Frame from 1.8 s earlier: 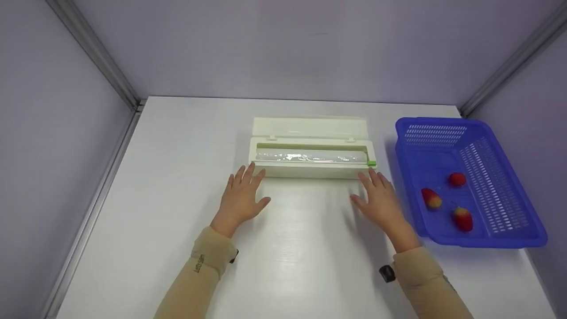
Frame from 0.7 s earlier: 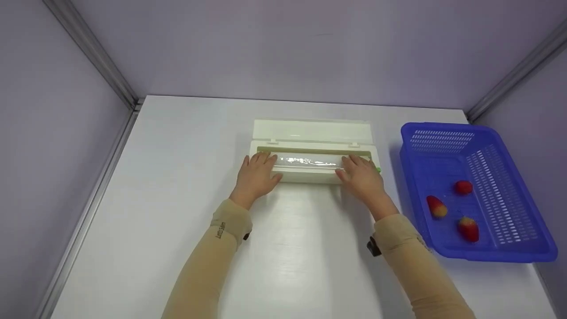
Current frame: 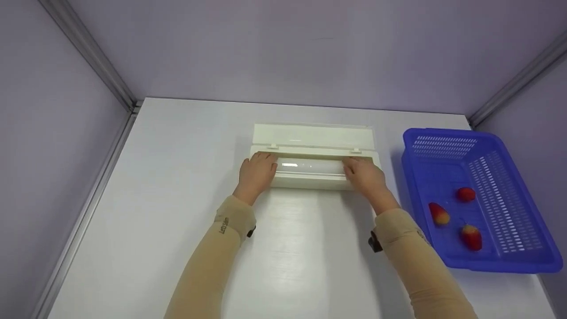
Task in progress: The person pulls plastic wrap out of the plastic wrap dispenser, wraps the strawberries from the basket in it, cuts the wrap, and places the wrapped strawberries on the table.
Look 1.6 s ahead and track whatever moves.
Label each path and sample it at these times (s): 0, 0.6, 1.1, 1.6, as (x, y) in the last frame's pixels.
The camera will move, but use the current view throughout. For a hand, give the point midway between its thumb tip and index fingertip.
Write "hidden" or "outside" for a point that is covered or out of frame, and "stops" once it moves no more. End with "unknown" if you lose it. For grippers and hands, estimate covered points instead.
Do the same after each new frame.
right hand: (343, 161) (351, 161) (355, 159) (359, 156)

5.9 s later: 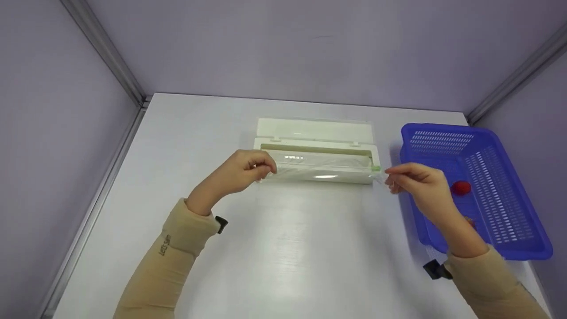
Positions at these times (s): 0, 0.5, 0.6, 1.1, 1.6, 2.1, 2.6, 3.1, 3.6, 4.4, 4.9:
clear plastic wrap sheet: (322, 171) (322, 190) (322, 192) (319, 203) (316, 206) (314, 209) stops
left hand: (273, 170) (274, 201) (274, 205) (276, 225) (276, 234) (276, 236) (274, 241) (272, 250) (266, 253) (300, 230) (307, 230)
right hand: (388, 172) (378, 204) (376, 209) (368, 228) (362, 235) (356, 242) (356, 249) (358, 256) (361, 261) (362, 260) (347, 241)

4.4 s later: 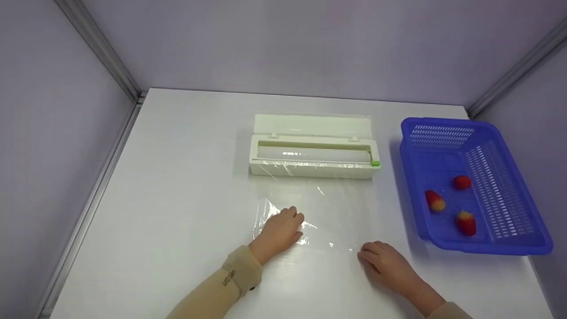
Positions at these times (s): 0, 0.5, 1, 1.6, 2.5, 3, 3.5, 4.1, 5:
red-yellow strawberry with stem: (465, 222) (465, 222) (465, 222) (465, 222) hidden hidden hidden hidden (341, 187)
left hand: (298, 226) (305, 226) (305, 226) (303, 228) (304, 227) (304, 227) (304, 228) (299, 239) (297, 242)
right hand: (361, 256) (346, 237) (337, 237) (406, 217) (457, 205) unknown

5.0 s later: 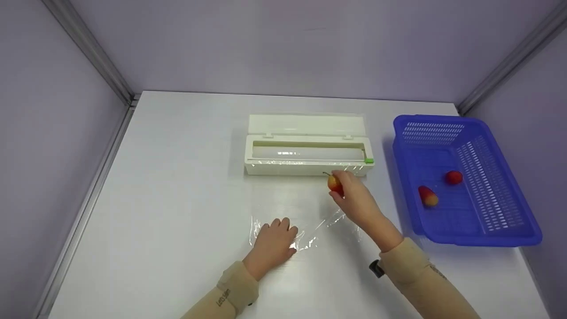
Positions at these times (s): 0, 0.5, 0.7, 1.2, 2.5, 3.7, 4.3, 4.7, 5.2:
clear plastic wrap sheet: (307, 206) (307, 206) (307, 206) (307, 206) (307, 199) stops
red-yellow strawberry with stem: (336, 184) (317, 203) (307, 212) (305, 216) (308, 214) stops
left hand: (294, 240) (295, 241) (294, 241) (291, 236) (279, 225) (291, 204) (306, 206) stops
right hand: (332, 181) (313, 201) (305, 207) (304, 213) (306, 213) (308, 207) (319, 213) (350, 222) (361, 209)

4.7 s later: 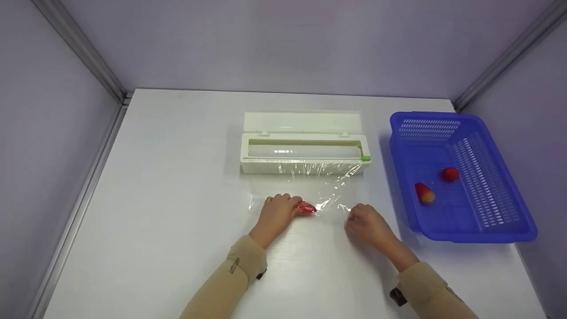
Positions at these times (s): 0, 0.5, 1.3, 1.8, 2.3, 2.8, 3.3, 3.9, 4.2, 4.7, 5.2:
red-yellow strawberry with stem: (304, 209) (305, 209) (305, 208) (305, 206) (305, 203) (304, 202) (305, 203) (305, 201) stops
left hand: (303, 204) (304, 204) (303, 202) (304, 201) (302, 199) (283, 201) (282, 201) (278, 200) (270, 196) (261, 187) (301, 193)
right hand: (347, 220) (358, 206) (356, 202) (316, 204) (310, 205) (309, 201) (310, 202) (310, 199) (309, 197) stops

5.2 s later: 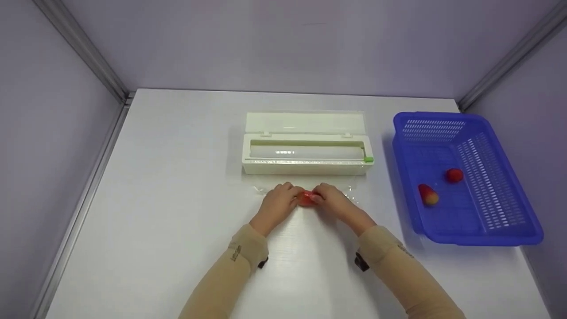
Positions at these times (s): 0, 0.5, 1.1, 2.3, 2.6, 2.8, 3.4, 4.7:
clear plastic wrap sheet: (307, 187) (308, 187) (308, 187) (308, 185) (309, 184) (307, 184) (307, 183) (296, 182)
left hand: (303, 194) (305, 196) (306, 195) (306, 188) (309, 188) (309, 186) (307, 186) (366, 159)
right hand: (311, 196) (337, 200) (358, 192) (358, 185) (363, 186) (367, 178) (359, 163) (361, 166)

